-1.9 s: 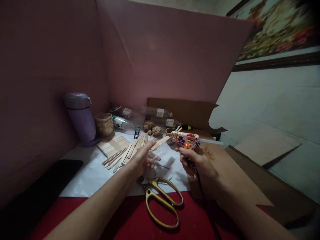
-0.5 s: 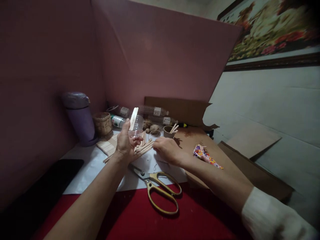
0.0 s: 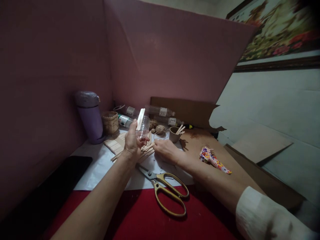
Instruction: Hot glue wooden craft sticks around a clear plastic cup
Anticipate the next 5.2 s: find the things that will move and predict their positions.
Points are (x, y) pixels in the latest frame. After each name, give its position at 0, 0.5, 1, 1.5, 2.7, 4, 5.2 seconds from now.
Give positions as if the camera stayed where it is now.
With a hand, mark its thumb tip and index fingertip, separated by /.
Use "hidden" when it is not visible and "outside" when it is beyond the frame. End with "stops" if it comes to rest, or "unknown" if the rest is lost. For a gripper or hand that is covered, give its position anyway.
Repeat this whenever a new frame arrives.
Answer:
clear plastic cup with glued craft sticks: (143, 127) (146, 129) (156, 133) (163, 136) (167, 140) stops
wooden craft stick: (147, 148) (151, 147) (173, 130) (174, 131) (175, 139) stops
left hand: (136, 119)/(143, 123) (141, 123)/(146, 127) (151, 127)/(157, 129) (163, 132)/(162, 127) (171, 140)/(169, 137) (171, 141)/(170, 139) (173, 145)/(170, 139)
right hand: (157, 149)/(156, 150) (161, 149)/(160, 150) (170, 128)/(171, 118) (173, 125)/(174, 117) (178, 129)/(177, 128) (176, 130)/(176, 129) (174, 131)/(176, 131)

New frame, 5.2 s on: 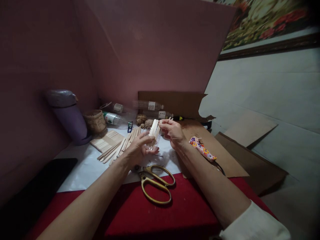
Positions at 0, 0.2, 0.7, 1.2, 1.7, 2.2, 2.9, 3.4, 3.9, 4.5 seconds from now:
clear plastic cup with glued craft sticks: (153, 135) (153, 136) (153, 137) (153, 136) (152, 135) (152, 135) (153, 134) (151, 132) (149, 131) (146, 128)
wooden craft stick: (157, 133) (156, 133) (156, 133) (156, 133) (156, 133) (156, 133) (157, 131) (154, 129) (152, 127) (147, 125)
left hand: (157, 138)/(155, 133) (157, 138)/(155, 135) (156, 140)/(156, 136) (156, 140)/(156, 135) (157, 140)/(151, 129) (157, 140)/(151, 129) (157, 140)/(151, 127) (155, 138)/(151, 127) (154, 134)/(152, 127) (145, 128)/(147, 127)
right hand: (158, 124)/(160, 124) (157, 124)/(160, 124) (156, 124)/(161, 125) (155, 124)/(159, 125) (156, 119)/(158, 126) (156, 118)/(158, 124) (158, 117)/(158, 124) (158, 119)/(155, 123) (150, 129)/(151, 128) (153, 127)/(153, 123)

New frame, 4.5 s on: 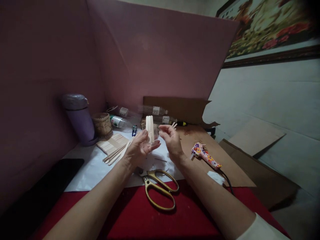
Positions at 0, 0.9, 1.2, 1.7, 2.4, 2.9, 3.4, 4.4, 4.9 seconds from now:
clear plastic cup with glued craft sticks: (151, 132) (147, 132) (147, 132) (145, 131) (144, 131) (149, 130) stops
wooden craft stick: (152, 129) (148, 128) (148, 128) (145, 127) (145, 127) (150, 125) stops
left hand: (150, 132)/(152, 131) (150, 132)/(146, 131) (150, 132)/(145, 130) (146, 131)/(145, 131) (147, 133)/(146, 133) (153, 134)/(151, 132) (152, 134)/(151, 132) (147, 130)/(147, 131) (151, 135)/(149, 129)
right hand: (158, 131)/(158, 127) (153, 137)/(148, 136) (152, 138)/(148, 136) (149, 140)/(148, 135) (150, 140)/(147, 138) (157, 134)/(154, 136) (168, 124)/(166, 124) (153, 139)/(145, 136) (158, 130)/(156, 132)

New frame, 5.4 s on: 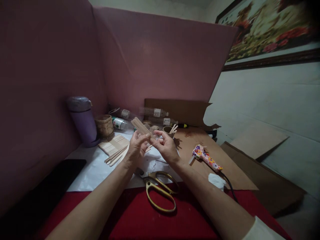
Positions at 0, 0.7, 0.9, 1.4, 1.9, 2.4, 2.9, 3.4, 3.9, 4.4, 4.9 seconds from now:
wooden craft stick: (142, 126) (143, 128) (143, 127) (143, 128) (148, 129) (145, 127) (148, 129) (148, 128) (143, 128) (147, 130) (148, 130)
left hand: (151, 134)/(145, 130) (151, 135)/(145, 133) (152, 134)/(145, 132) (151, 134)/(145, 132) (148, 131)/(148, 131) (150, 135)/(147, 132) (149, 133)/(147, 131) (153, 136)/(147, 131) (148, 133)/(146, 134) (148, 131)/(149, 133) (152, 136)/(149, 135)
right hand: (149, 138)/(153, 133) (151, 137)/(153, 134) (151, 137)/(153, 134) (154, 136)/(153, 135) (149, 142)/(153, 137) (155, 137)/(155, 136) (153, 142)/(151, 140) (154, 141)/(153, 143) (154, 143)/(153, 143) (154, 143)/(151, 137) (155, 142)/(152, 140)

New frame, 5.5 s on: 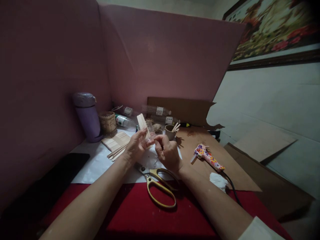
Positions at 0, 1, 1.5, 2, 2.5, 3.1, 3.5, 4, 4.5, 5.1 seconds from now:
clear plastic cup with glued craft sticks: (146, 130) (136, 127) (152, 131) (154, 132) (158, 136) (159, 137) (159, 137) (154, 135) (157, 137) (159, 139)
wooden craft stick: (145, 124) (134, 121) (150, 126) (155, 128) (164, 135) (165, 136) (165, 136) (157, 133) hidden hidden
left hand: (149, 129)/(148, 129) (140, 126)/(137, 127) (151, 133)/(154, 132) (158, 136)/(157, 130) (164, 145)/(159, 131) (165, 146)/(161, 130) (165, 147)/(161, 131) (160, 139)/(154, 128) (159, 133)/(160, 135) (160, 136)/(161, 134)
right hand: (156, 141)/(154, 140) (210, 119)/(205, 121) (166, 129)/(164, 132) (163, 131)/(165, 137) (164, 130)/(165, 133) (164, 129)/(165, 135) (164, 128)/(163, 134) (147, 145)/(154, 127) (150, 144)/(156, 128) (152, 146)/(157, 130)

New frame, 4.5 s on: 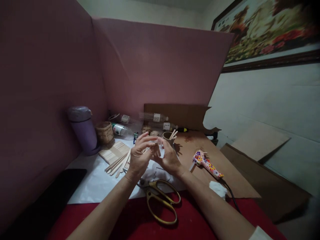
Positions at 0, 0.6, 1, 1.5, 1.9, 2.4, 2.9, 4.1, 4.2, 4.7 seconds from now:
clear plastic cup with glued craft sticks: (156, 148) (157, 150) (157, 153) (153, 154) (153, 155) (153, 155) (154, 155) (150, 150) stops
wooden craft stick: hidden hidden hidden (154, 154) (153, 154) (153, 154) (154, 155) (150, 148) stops
left hand: (158, 145)/(158, 147) (159, 148)/(159, 145) (155, 146)/(156, 146) (148, 141)/(148, 140) (148, 143)/(149, 143) (148, 143)/(149, 144) (148, 142)/(145, 139) (142, 137)/(139, 140) (141, 136)/(138, 138) (142, 138)/(137, 137)
right hand: (149, 155)/(155, 138) (151, 157)/(156, 140) (150, 161)/(155, 143) (149, 166)/(152, 148) (149, 165)/(151, 148) (149, 164)/(152, 148) (150, 163)/(152, 147) (149, 159)/(154, 143) (149, 159)/(153, 144) (151, 158)/(154, 142)

